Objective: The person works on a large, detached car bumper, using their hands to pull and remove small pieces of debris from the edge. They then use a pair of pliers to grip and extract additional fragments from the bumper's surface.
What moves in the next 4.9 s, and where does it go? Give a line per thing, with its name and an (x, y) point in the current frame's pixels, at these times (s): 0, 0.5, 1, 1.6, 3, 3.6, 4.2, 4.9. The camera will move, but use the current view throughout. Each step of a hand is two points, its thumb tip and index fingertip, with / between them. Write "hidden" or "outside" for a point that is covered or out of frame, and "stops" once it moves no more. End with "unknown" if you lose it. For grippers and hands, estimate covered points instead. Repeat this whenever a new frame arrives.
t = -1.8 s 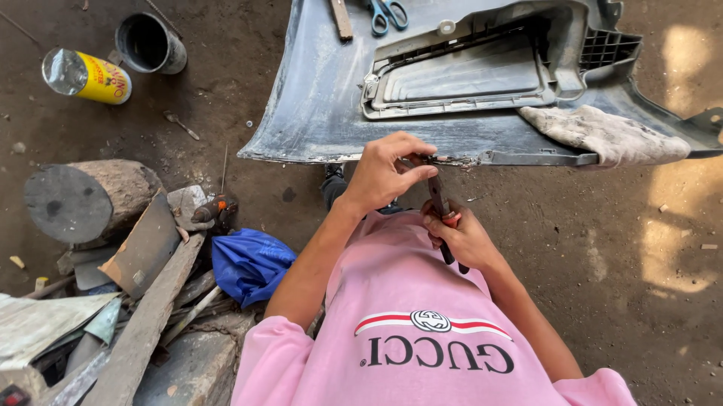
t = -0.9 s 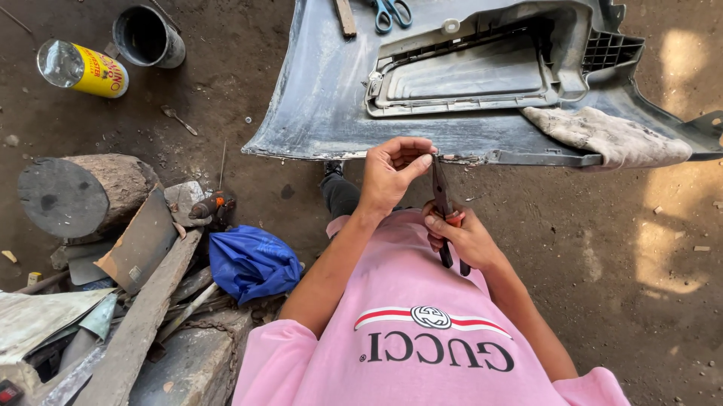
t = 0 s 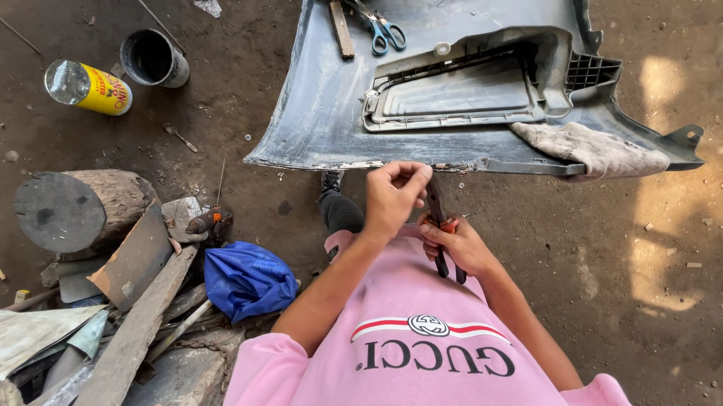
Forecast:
left hand: (428, 170)/(429, 171) (435, 179)/(430, 174) (422, 166)/(423, 162) (428, 163)/(430, 165) (416, 161)/(416, 159) (414, 164)/(415, 162) (414, 164)/(416, 167) (412, 166)/(415, 169)
right hand: (424, 228)/(422, 231) (421, 229)/(424, 232) (423, 222)/(425, 229) (426, 221)/(422, 222) (415, 217)/(411, 219) (420, 222)/(409, 214) (427, 233)/(418, 229) (432, 237)/(429, 221)

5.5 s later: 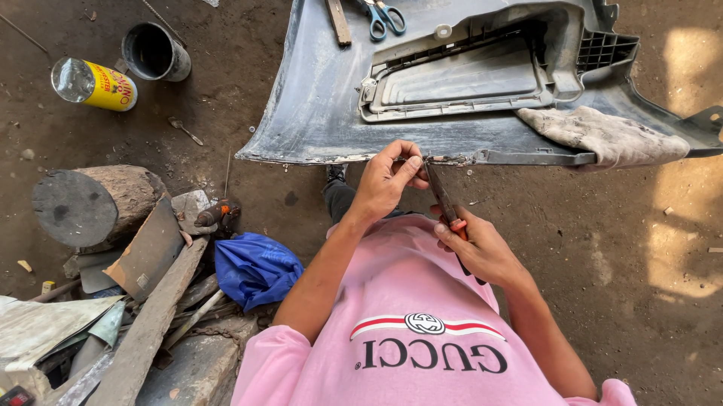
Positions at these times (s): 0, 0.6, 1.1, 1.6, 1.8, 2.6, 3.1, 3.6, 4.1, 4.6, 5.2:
long-nose pliers with orange and black handles: (452, 221) (449, 221) (448, 223) (441, 225) stops
left hand: (418, 158)/(421, 160) (418, 158)/(420, 161) (419, 159)/(421, 162) (419, 160)/(421, 163) (419, 159)/(421, 162) (433, 182)/(428, 172) (419, 163)/(419, 159) (417, 162)/(421, 160) (438, 186)/(430, 172) (423, 168)/(422, 163) (418, 171)/(422, 166)
right hand: (437, 227)/(435, 214) (435, 225)/(427, 215) (432, 226)/(426, 214) (435, 228)/(424, 226) (424, 228)/(422, 228) stops

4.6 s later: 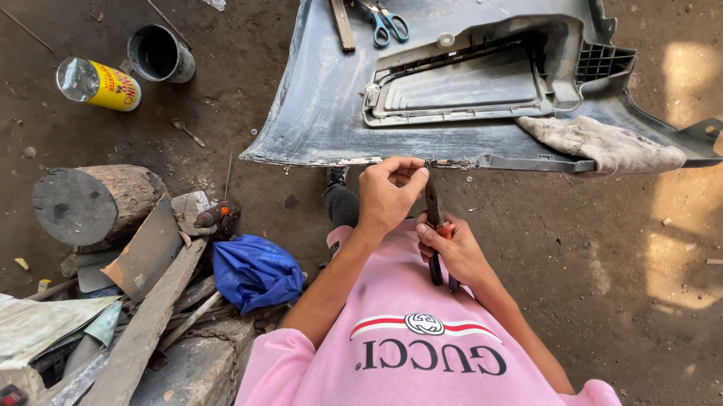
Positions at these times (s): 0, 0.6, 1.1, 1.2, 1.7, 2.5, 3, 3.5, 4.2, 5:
left hand: (422, 169)/(421, 164) (417, 172)/(421, 167) (417, 178)/(417, 163) (420, 174)/(419, 159) (426, 159)/(422, 146) (436, 157)/(431, 155) (430, 162)/(432, 158) (423, 165)/(426, 157) (421, 163)/(424, 161) (427, 178)/(427, 162)

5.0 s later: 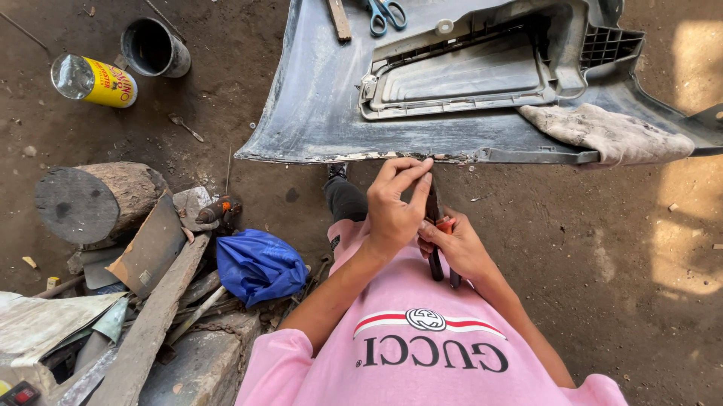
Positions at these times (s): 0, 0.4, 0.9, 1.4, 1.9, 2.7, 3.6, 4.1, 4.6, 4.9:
left hand: (427, 175)/(428, 160) (435, 173)/(431, 161) (395, 210)/(391, 154) (416, 167)/(416, 155) (437, 166)/(432, 162) (424, 164)/(423, 159) (424, 159)/(425, 163) (423, 161)/(423, 164) (421, 160)/(422, 162) (416, 163)/(419, 154)
right hand: (420, 225)/(423, 229) (420, 224)/(424, 228) (423, 221)/(422, 221) (420, 229)/(420, 228) (421, 224)/(426, 228) (423, 223)/(420, 222) (429, 220)/(414, 213) (432, 224)/(421, 232) (431, 223)/(414, 222) (423, 226)/(415, 226)

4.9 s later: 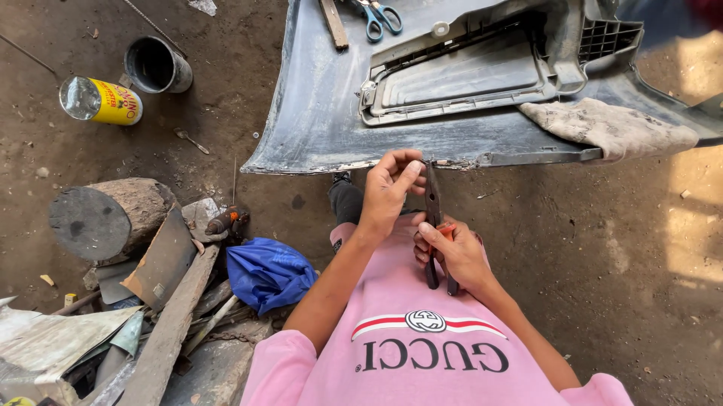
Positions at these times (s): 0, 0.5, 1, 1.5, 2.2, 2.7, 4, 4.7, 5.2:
left hand: (415, 165)/(418, 157) (429, 184)/(433, 165) (427, 166)/(425, 162) (419, 163)/(420, 160) (434, 186)/(436, 171) (427, 163)/(424, 154) (423, 177)/(418, 162) (376, 250)/(374, 230) (389, 224)/(388, 218)
right hand: (424, 227)/(416, 227) (423, 229)/(422, 234) (419, 228)/(417, 232) (422, 226)/(416, 226) (423, 224)/(421, 230) (422, 225)/(417, 225) (415, 228)/(417, 233) (428, 226)/(423, 224) (433, 219)/(427, 216)

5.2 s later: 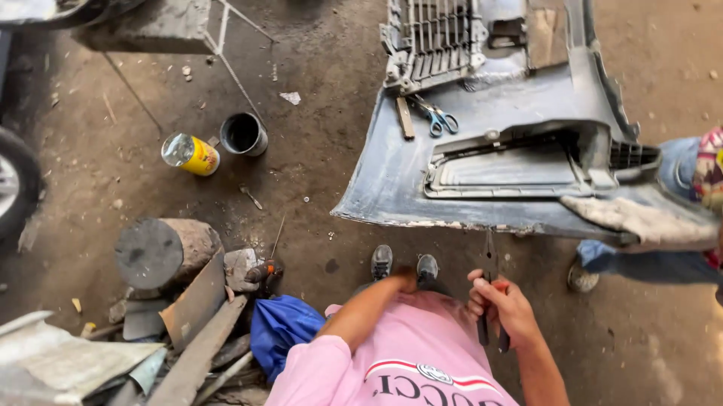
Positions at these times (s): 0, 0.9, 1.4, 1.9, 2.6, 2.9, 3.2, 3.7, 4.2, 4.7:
long-nose pliers with orange and black handles: (491, 286) (516, 305) (528, 317) (535, 311) (525, 315) (531, 318) (527, 316) (511, 288) (494, 270) (487, 266)
left hand: (423, 297)/(422, 292) (441, 310)/(449, 308) (443, 300)/(448, 289) (450, 307)/(452, 293) (548, 285)/(540, 276) (668, 263)/(661, 255) (665, 267)/(653, 252) (554, 212)/(557, 206) (497, 224)/(493, 207) (476, 205)/(479, 209)
right hand: (480, 282)/(473, 280) (506, 298)/(500, 290) (518, 304)/(511, 296) (527, 299)/(520, 292) (526, 298)/(521, 293) (525, 299)/(525, 301) (520, 294)/(519, 296) (504, 280)/(504, 280) (481, 265)/(478, 264) (475, 263)/(471, 262)

